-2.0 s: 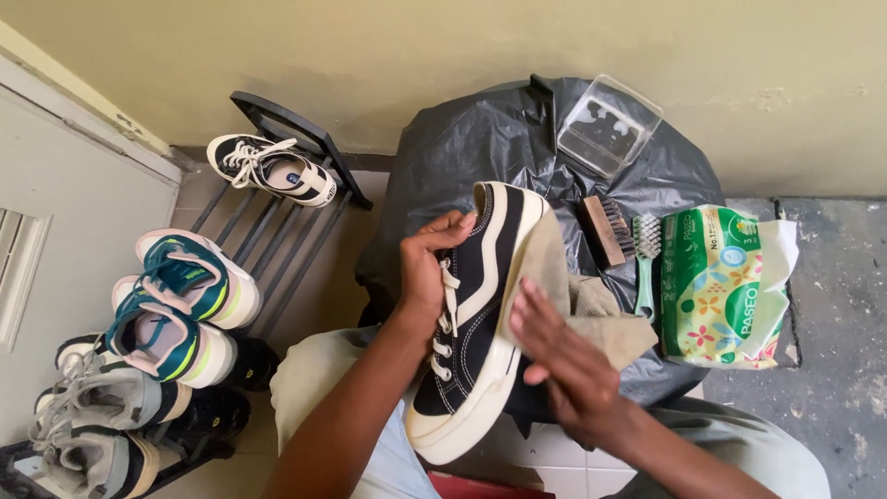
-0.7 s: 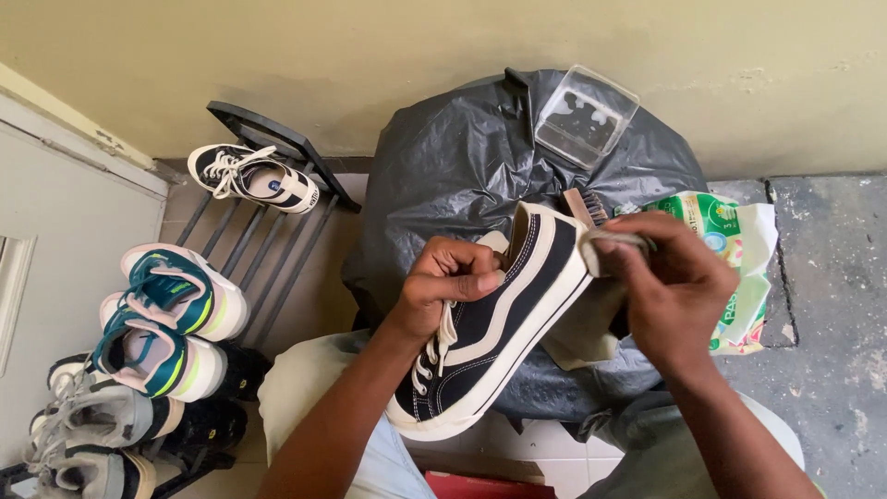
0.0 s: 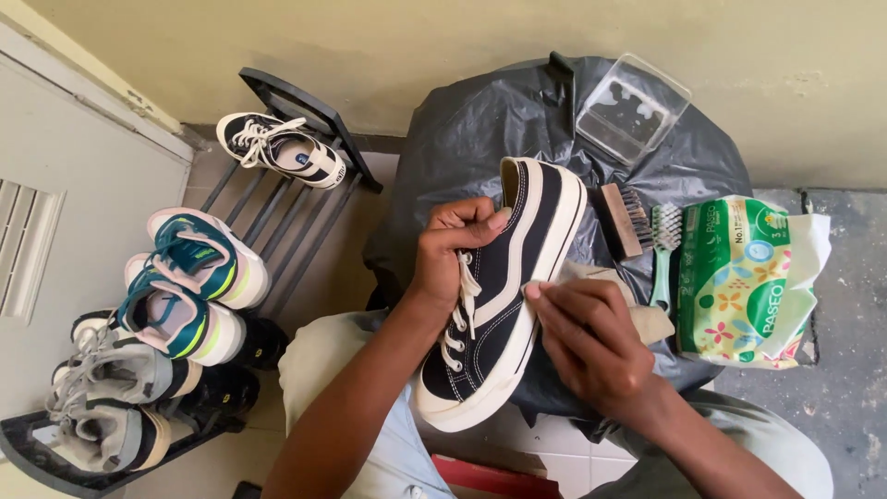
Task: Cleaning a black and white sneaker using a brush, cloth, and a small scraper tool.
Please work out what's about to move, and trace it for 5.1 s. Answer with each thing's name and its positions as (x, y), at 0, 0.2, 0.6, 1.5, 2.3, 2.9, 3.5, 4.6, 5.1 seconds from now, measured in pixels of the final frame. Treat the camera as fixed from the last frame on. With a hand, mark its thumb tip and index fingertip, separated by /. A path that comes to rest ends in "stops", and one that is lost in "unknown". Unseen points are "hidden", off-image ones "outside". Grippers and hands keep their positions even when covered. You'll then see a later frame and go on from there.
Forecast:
black and white sneaker: (502, 294) (497, 289) (488, 280) (477, 273) (479, 268) (479, 267) (482, 267) (520, 295) (555, 349)
left hand: (506, 217)/(463, 243) (498, 210)/(459, 239) (489, 202)/(449, 231) (456, 199)/(419, 222) (452, 184)/(409, 220) (458, 185)/(416, 223) (460, 186)/(417, 223) (495, 257)/(468, 270) (554, 344)/(505, 320)
right hand: (536, 315)/(532, 291) (528, 344)/(518, 313) (521, 396)/(493, 362) (553, 332)/(539, 312) (530, 360)/(522, 339) (551, 345)/(542, 329) (530, 363)/(521, 345) (656, 252)/(634, 201) (703, 281)/(647, 251)

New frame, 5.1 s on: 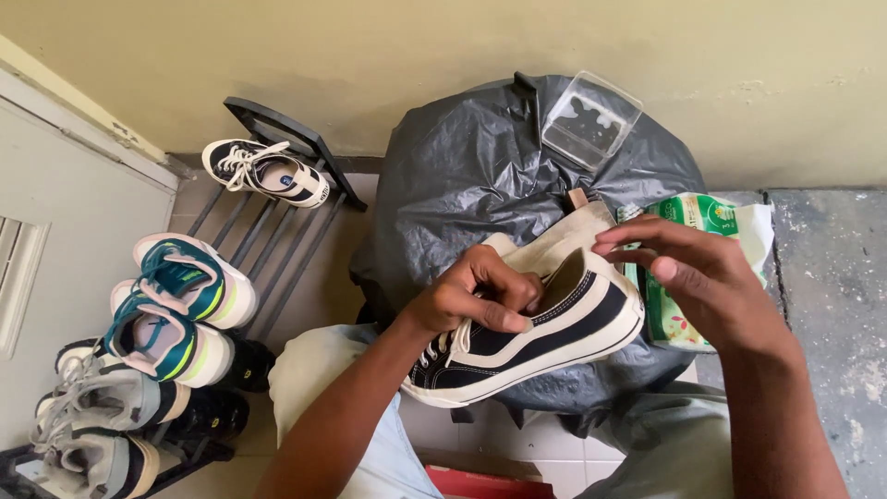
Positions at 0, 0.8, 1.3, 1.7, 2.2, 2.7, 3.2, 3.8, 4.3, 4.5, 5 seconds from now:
black and white sneaker: (527, 333) (605, 433) (615, 329) (492, 266) (446, 268) (438, 216) (466, 254) (462, 251) (454, 230) stops
green plastic brush: (628, 229) (628, 229) (628, 229) (628, 229) (628, 229) (644, 241) (633, 238) (640, 242) (632, 118) (594, 123) (624, 123)
left hand: (524, 328)/(480, 311) (586, 405)/(591, 379) (634, 320)/(617, 266) (511, 242)/(506, 212) (382, 239)/(393, 234) (358, 230)/(362, 231) (456, 323)/(437, 318) (452, 330)/(434, 334) (500, 300)/(464, 308) (483, 289)/(454, 301) (477, 285)/(458, 276)
right hand: (652, 263)/(606, 243) (661, 397)/(649, 414) (642, 220)/(665, 266) (531, 223)/(524, 224) (585, 296)/(597, 277) (599, 282)/(608, 273) (636, 286)/(638, 278) (647, 280)/(656, 278) (650, 157)/(656, 147) (621, 152)/(615, 141) (642, 148)/(649, 157)

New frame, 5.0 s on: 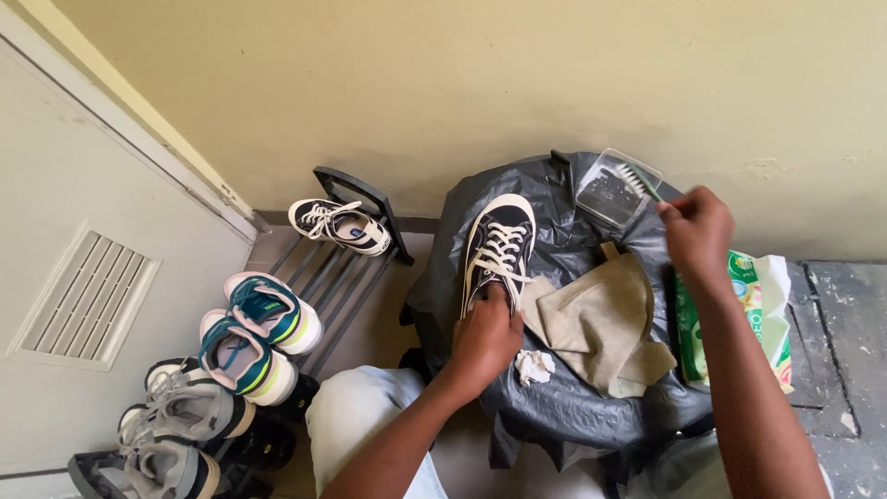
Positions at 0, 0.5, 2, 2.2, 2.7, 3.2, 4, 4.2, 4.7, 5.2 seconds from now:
black and white sneaker: (498, 261) (498, 264) (549, 266) stops
green plastic brush: (644, 186) (679, 224) (604, 281) (588, 268) (551, 291) (546, 284) (554, 253) (578, 237) (601, 204) (611, 188)
left hand: (520, 313)/(503, 305) (514, 292)/(512, 294) (530, 259)/(532, 266) (512, 265)/(514, 283) (504, 259)/(506, 285) (505, 254)/(478, 288) (509, 260)/(507, 290) stops
right hand: (662, 205)/(668, 213) (674, 265)/(672, 248) (598, 314)/(598, 302) (592, 305)/(598, 295) (553, 340)/(562, 329) (571, 332)/(570, 336) (580, 313)/(583, 321) (594, 288)/(601, 286) (615, 244)/(626, 239) (620, 224)/(629, 221)

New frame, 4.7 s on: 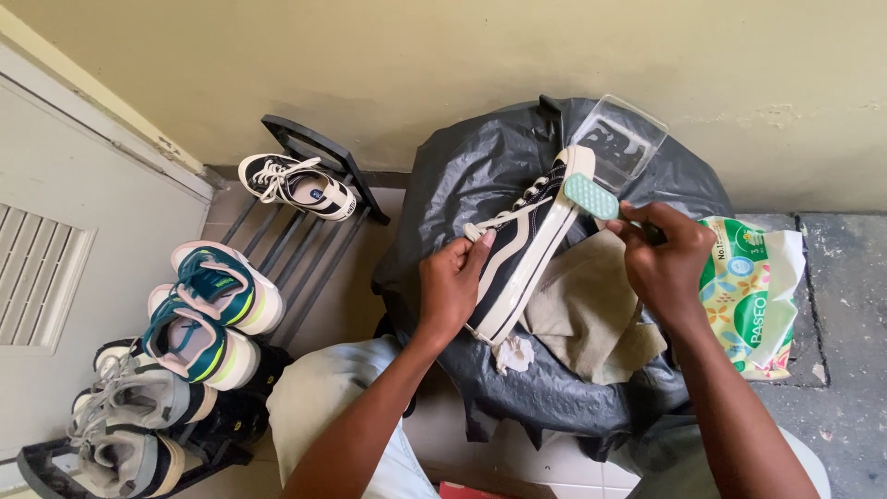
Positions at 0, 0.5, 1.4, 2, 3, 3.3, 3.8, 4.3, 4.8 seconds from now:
black and white sneaker: (525, 247) (526, 248) (513, 245) (499, 226) (539, 261) (541, 277) (538, 273) (541, 244) (532, 229)
beige cloth: (588, 308) (588, 308) (588, 308) (571, 305) (739, 243) (670, 239) (627, 258) (577, 288) (560, 307)
green plastic brush: (600, 201) (615, 176) (659, 254) (672, 265) stops
left hand: (483, 239)/(483, 271) (484, 239)/(482, 274) (483, 257)/(480, 279) (460, 237)/(460, 267) (486, 272)/(443, 309) (501, 283)/(489, 310) (505, 278)/(503, 298) (509, 253)/(487, 295) (501, 238)/(487, 281)
right hand: (609, 219)/(622, 215) (615, 194)/(627, 191) (668, 269)/(685, 268) (601, 305)/(605, 281) (723, 256)/(788, 193) (644, 273)/(690, 212) (584, 293)/(581, 262) (532, 326)/(527, 301) (516, 354)/(505, 328)

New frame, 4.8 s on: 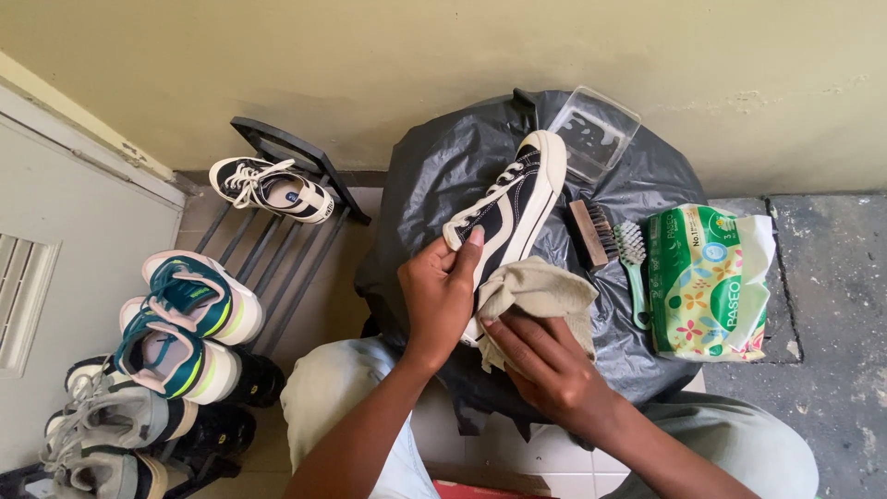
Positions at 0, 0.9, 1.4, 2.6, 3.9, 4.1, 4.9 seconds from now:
black and white sneaker: (510, 225) (462, 199) (482, 187) (546, 207) (535, 207) (542, 214) (542, 212)
beige cloth: (541, 302) (565, 273) (597, 292) (597, 339) stops
left hand: (479, 235)/(467, 279) (437, 194)/(448, 205) (446, 202)/(450, 214) (491, 224)/(490, 236) (456, 241)/(452, 254) (453, 246)/(447, 255) (471, 245)/(444, 277)
right hand: (499, 351)/(487, 325) (545, 310)/(534, 305) (614, 300)/(587, 253) (569, 260)/(551, 224) (573, 264)/(554, 239) (598, 250)/(583, 246) (576, 296)/(568, 281)

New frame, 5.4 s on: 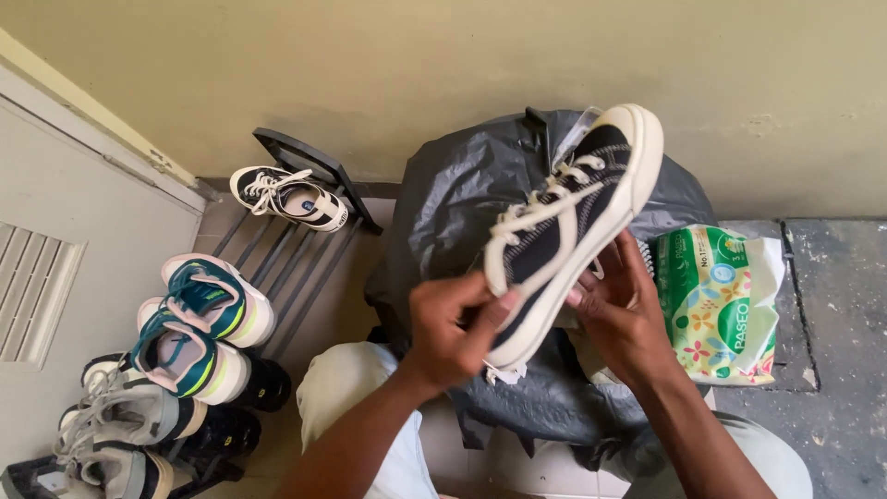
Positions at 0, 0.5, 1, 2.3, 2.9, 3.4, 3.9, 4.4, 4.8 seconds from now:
black and white sneaker: (568, 236) (576, 255) (587, 272) (515, 248) (510, 282) (549, 315) (531, 320) (498, 320) (489, 319)
green plastic brush: (646, 258) (646, 258) (646, 258) (646, 258) hidden hidden (638, 265) (641, 262) (631, 142)
left hand: (512, 302)/(518, 295) (604, 412)/(557, 390) (494, 272)/(485, 208) (498, 254)/(478, 225) (477, 247)/(483, 246) (566, 319)/(563, 282) (536, 314)/(514, 315) (493, 307)/(485, 308) (493, 300)/(482, 302)
right hand: (566, 296)/(588, 211) (552, 309)/(569, 217) (565, 314)/(572, 231) (589, 291)/(636, 212) (546, 293)/(536, 295) (581, 285)/(570, 287) (642, 279)/(646, 286) (652, 294)/(668, 296) (660, 174)/(662, 176)

